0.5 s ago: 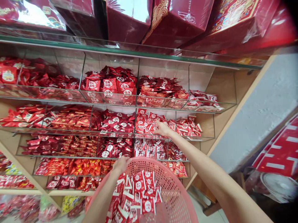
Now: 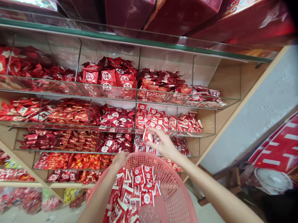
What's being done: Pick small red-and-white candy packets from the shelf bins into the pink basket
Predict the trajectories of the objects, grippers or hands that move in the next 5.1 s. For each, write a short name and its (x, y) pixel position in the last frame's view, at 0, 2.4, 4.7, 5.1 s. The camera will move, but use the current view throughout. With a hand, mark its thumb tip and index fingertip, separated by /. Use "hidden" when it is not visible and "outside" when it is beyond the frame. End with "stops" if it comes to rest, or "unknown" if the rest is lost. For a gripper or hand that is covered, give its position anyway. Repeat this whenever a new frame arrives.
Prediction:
pink perforated plastic basket: (142, 194) (142, 193) (141, 180) (142, 181)
small red-and-white candy packet: hidden (161, 133) (144, 163) hidden
right hand: (149, 144)/(148, 130) (166, 130)/(167, 133) (144, 152)/(143, 157) (163, 124)/(161, 122)

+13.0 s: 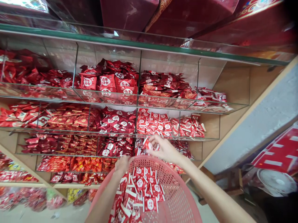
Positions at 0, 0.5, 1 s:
small red-and-white candy packet: (149, 145) (149, 169) (148, 169)
right hand: (149, 151)/(149, 143) (151, 174)/(148, 167) (148, 172)/(147, 167)

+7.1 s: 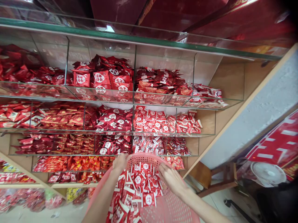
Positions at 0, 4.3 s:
right hand: (163, 173)/(161, 174) (148, 174)/(145, 176)

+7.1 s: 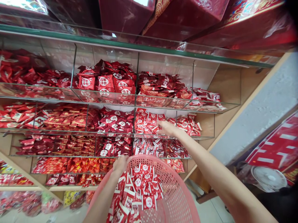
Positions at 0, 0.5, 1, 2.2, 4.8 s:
small red-and-white candy packet: (159, 127) (140, 156) (137, 167) (134, 170) hidden
right hand: (158, 131)/(158, 127) (140, 156)/(141, 155) (138, 164)/(141, 165) (136, 168)/(138, 173) (161, 136)/(161, 133)

